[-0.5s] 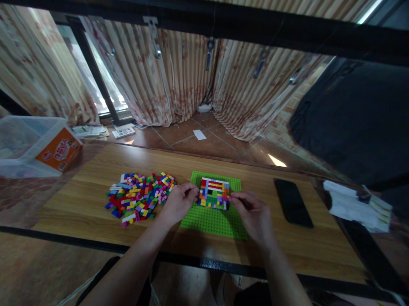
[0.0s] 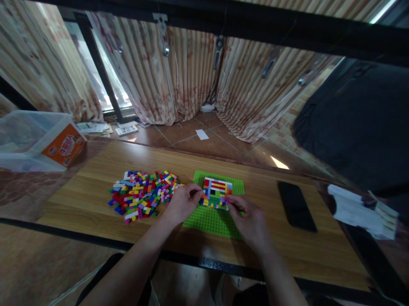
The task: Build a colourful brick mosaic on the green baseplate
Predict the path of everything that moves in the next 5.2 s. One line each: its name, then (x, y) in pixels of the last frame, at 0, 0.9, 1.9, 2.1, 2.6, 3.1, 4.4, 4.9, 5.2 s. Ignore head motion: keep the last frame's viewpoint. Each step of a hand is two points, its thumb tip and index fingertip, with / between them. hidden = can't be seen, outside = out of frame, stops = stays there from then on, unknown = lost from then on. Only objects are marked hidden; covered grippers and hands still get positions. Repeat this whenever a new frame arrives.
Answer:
small magenta brick: hidden hidden hidden hidden hidden hidden hidden (211, 199) (222, 197)
left hand: (202, 193)/(204, 197) (200, 195)/(204, 197) (200, 194)/(204, 198) (200, 194)/(204, 198) (195, 187)/(198, 193) (166, 196)/(169, 194) (184, 191)/(187, 195) (214, 198)/(211, 201) (211, 191)/(210, 198)
right hand: (230, 204)/(224, 199) (229, 204)/(223, 193) (226, 200)/(230, 195) (226, 200)/(230, 194) (240, 192)/(241, 192) (233, 192)/(234, 192) (228, 194)/(226, 194) (211, 204)/(207, 200) (227, 198)/(222, 197)

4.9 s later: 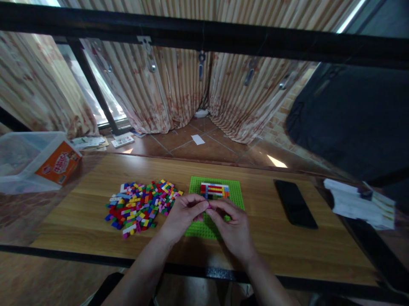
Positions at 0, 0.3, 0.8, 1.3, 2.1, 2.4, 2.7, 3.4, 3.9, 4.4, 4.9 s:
small magenta brick: (209, 206) (220, 203) (226, 207) stops
small yellow brick: hidden hidden hidden (181, 193) (181, 193) (181, 193) (181, 193) (216, 204) (234, 204) (229, 207) (228, 207)
left hand: (212, 204)/(209, 207) (207, 197)/(207, 204) (198, 195)/(198, 192) (203, 207)/(205, 196) (180, 198)/(186, 187) (172, 195)/(178, 191) (180, 196)/(182, 194) (215, 208)/(221, 203) (204, 200)/(208, 194) (202, 201)/(204, 193) (202, 205)/(205, 194)
right hand: (208, 210)/(205, 207) (224, 203)/(220, 202) (228, 206)/(226, 208) (224, 204)/(229, 204) (235, 200)/(239, 198) (233, 198)/(236, 198) (231, 199)/(233, 201) (221, 207)/(218, 210) (233, 204)/(234, 209) (227, 205)/(229, 211) (225, 205)/(230, 211)

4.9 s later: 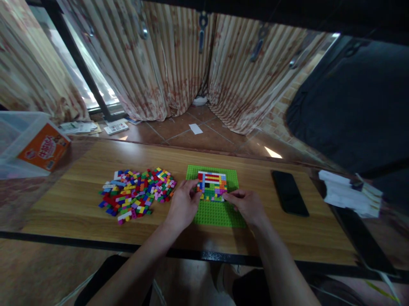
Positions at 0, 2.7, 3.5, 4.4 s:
right hand: (221, 194)/(225, 200) (197, 207)/(187, 205) (224, 198)/(216, 194) (221, 195)/(221, 198)

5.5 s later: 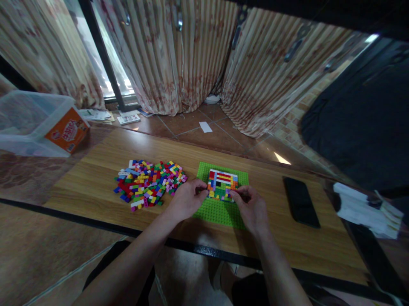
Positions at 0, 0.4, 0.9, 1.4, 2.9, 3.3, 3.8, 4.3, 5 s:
left hand: (207, 191)/(209, 192) (190, 179)/(193, 181) (177, 185)/(181, 184) (186, 183)/(188, 185) (235, 196)/(236, 196) (237, 195)/(238, 196) (236, 196)/(239, 195) (231, 195)/(240, 186) (232, 194)/(239, 180)
right hand: (230, 190)/(234, 193) (234, 189)/(235, 194) (239, 187)/(236, 191) (239, 186)/(236, 191) (238, 193)/(234, 190) (238, 194)/(234, 190) (239, 194)/(234, 191) (236, 192)/(233, 189) (234, 191)/(233, 190)

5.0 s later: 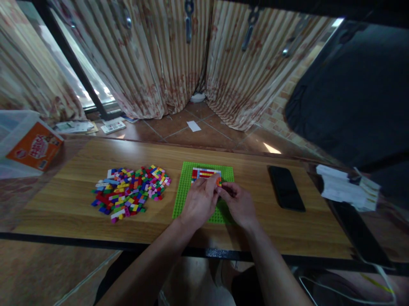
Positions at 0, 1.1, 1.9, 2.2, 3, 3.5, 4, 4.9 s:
left hand: (216, 191)/(221, 176) (214, 194)/(220, 176) (152, 179)/(157, 170) (130, 193)/(139, 186) (150, 180)/(157, 179) (189, 191)/(197, 192) (195, 191)/(199, 188) (194, 192)/(196, 186)
right hand: (217, 188)/(218, 187) (219, 190)/(218, 187) (219, 189)/(220, 188) (220, 187)/(220, 188) (219, 186)/(218, 187) (219, 185)/(218, 187) (220, 186)/(218, 187) (210, 195)/(195, 192)

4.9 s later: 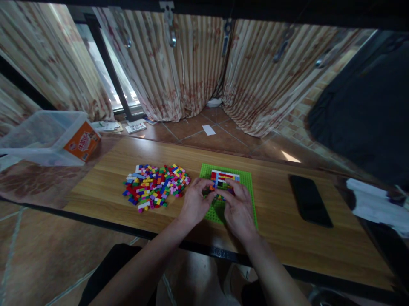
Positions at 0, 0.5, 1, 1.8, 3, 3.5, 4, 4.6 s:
small red brick: hidden (181, 196) (181, 196) (181, 196) (198, 172) (204, 180) (212, 188) (214, 187)
left hand: (213, 193)/(215, 187) (213, 194)/(216, 189) (181, 186)/(182, 185) (177, 187)/(180, 190) (193, 174)/(199, 169) (199, 173)/(201, 177) (210, 190)/(213, 191) (212, 189)/(212, 191)
right hand: (229, 197)/(213, 192) (230, 202)/(215, 192) (230, 195)/(225, 187) (232, 192)/(226, 188) (235, 191)/(229, 188) (241, 190)/(236, 187) (245, 188)/(237, 185) (229, 191)/(221, 187)

